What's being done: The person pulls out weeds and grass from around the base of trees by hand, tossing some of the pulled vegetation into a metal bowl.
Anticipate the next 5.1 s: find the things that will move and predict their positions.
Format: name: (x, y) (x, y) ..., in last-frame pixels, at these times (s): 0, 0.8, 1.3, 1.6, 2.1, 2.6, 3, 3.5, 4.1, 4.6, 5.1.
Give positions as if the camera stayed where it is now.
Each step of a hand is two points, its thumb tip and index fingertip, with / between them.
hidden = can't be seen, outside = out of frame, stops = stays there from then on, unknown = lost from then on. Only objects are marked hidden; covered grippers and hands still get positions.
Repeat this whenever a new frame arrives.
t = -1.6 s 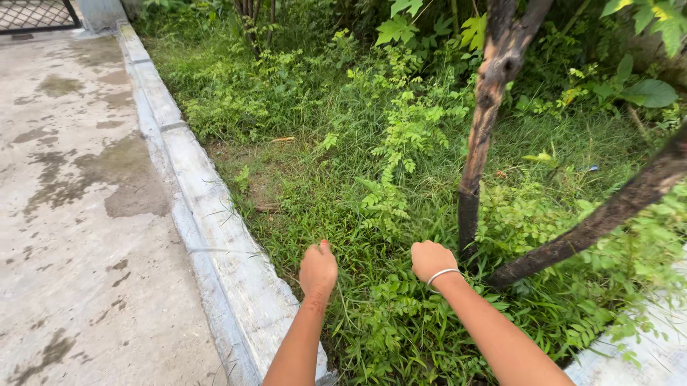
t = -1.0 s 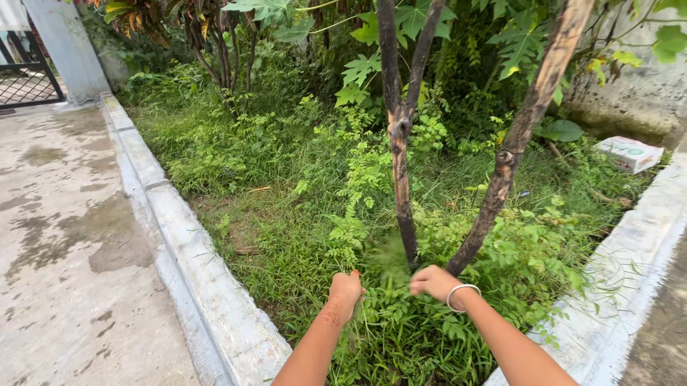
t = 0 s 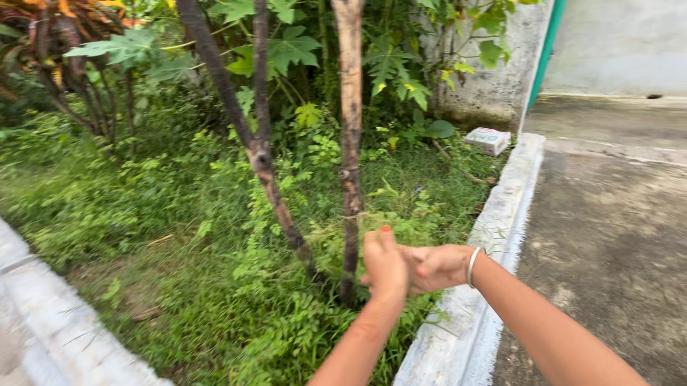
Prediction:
small clump of weeds and grass: (393, 234) (554, 263) (472, 224) hidden hidden hidden hidden hidden hidden hidden hidden
left hand: (383, 228)/(388, 234) (494, 227)/(486, 223) (475, 220)/(466, 210) (500, 221)/(497, 216) (427, 269)/(436, 273) (349, 294)/(348, 302) (321, 303)/(314, 312) (326, 311)/(319, 313) (306, 302)/(282, 275) (289, 349)/(285, 333) (281, 360)/(278, 341)
right hand: (417, 267)/(372, 251) (533, 261)/(530, 261) (468, 221)/(472, 217) (476, 244)/(476, 237) (407, 305)/(404, 294) (369, 349)/(362, 329) (336, 357)/(335, 334) (313, 312)/(309, 299) (305, 302)/(293, 276) (265, 331)/(266, 330) (234, 374)/(242, 366)

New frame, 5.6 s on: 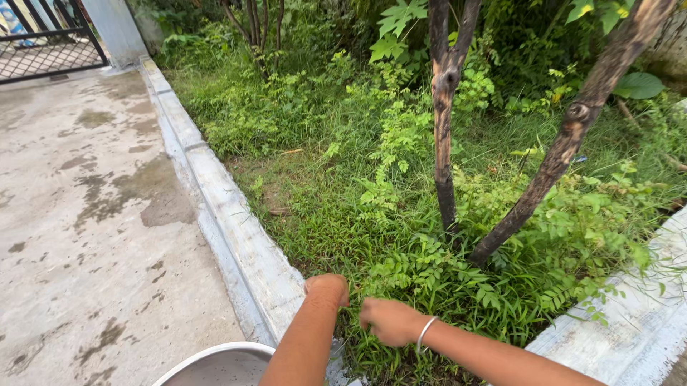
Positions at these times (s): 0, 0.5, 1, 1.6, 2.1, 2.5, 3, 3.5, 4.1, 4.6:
bunch of long grass stems and blades: hidden (376, 294) (407, 255) (454, 225) (415, 219) (445, 218) (420, 215) (395, 203) (387, 215) (342, 192)
left hand: (347, 305)/(335, 297) (340, 305)/(338, 305) (416, 228)/(416, 245) (453, 215)/(462, 220) (392, 210)/(401, 217) (424, 209)/(434, 215) (390, 203)/(400, 207) (353, 167)/(359, 164) (366, 192)/(365, 187) (337, 197)/(338, 198)
right hand: (379, 332)/(367, 330) (368, 333)/(356, 326) (421, 232)/(425, 239) (457, 217)/(448, 236) (431, 219)/(436, 229) (451, 225)/(451, 237) (443, 231)/(446, 249) (409, 208)/(411, 231) (387, 231)/(384, 245) (432, 264)/(443, 280)

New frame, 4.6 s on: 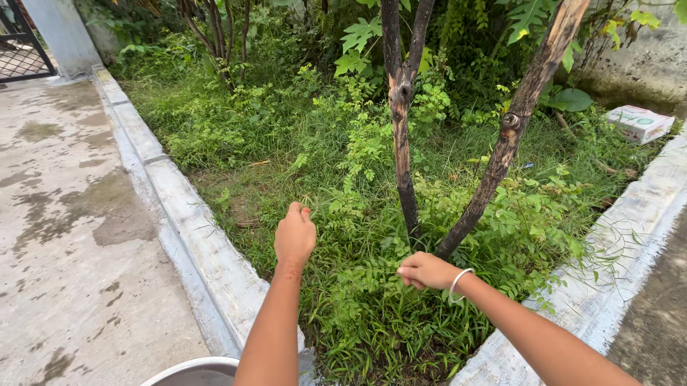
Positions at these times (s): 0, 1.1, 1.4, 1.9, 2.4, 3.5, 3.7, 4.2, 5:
bunch of long grass stems and blades: (309, 206) (374, 271) (375, 289) (372, 291) (395, 300) (399, 332) (397, 335) (400, 284) (336, 230)
left hand: (304, 210)/(305, 212) (333, 228)/(340, 229) (358, 248)/(361, 248) (356, 245)/(355, 255) (375, 255)/(381, 261) (377, 286)/(374, 288) (377, 270)/(372, 275) (392, 255)/(384, 266) (328, 241)/(328, 246)
right hand: (397, 270)/(408, 284) (409, 298)/(415, 304) (387, 312)/(398, 304) (385, 299)/(391, 305) (415, 313)/(426, 318) (424, 335)/(430, 334) (415, 329)/(420, 334) (387, 271)/(384, 263) (422, 326)/(403, 315)

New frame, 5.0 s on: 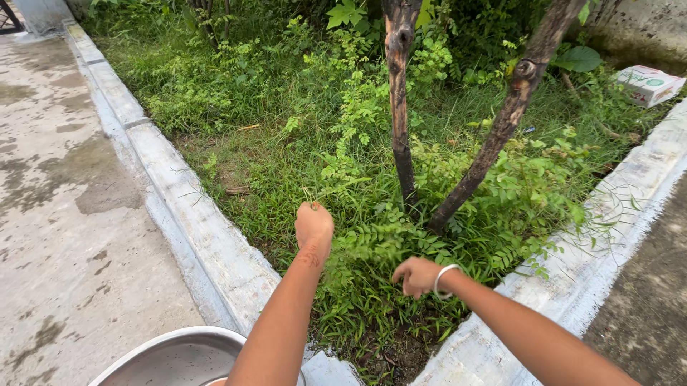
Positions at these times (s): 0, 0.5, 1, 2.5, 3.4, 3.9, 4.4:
bunch of long grass stems and blades: (325, 195) (331, 199) (332, 186) outside (573, 124) hidden hidden
left hand: (316, 206)/(316, 211) (326, 213)/(325, 216) (324, 203)/(321, 205) (665, 190)/(656, 181) (595, 146)/(578, 132) (604, 152)/(590, 131) (672, 145)/(617, 125)
right hand: (412, 292)/(393, 281) (392, 286)/(396, 287) (393, 292)/(392, 291) (612, 214)/(599, 217) (592, 120)/(591, 128) (597, 119)/(587, 130) (610, 128)/(581, 139)

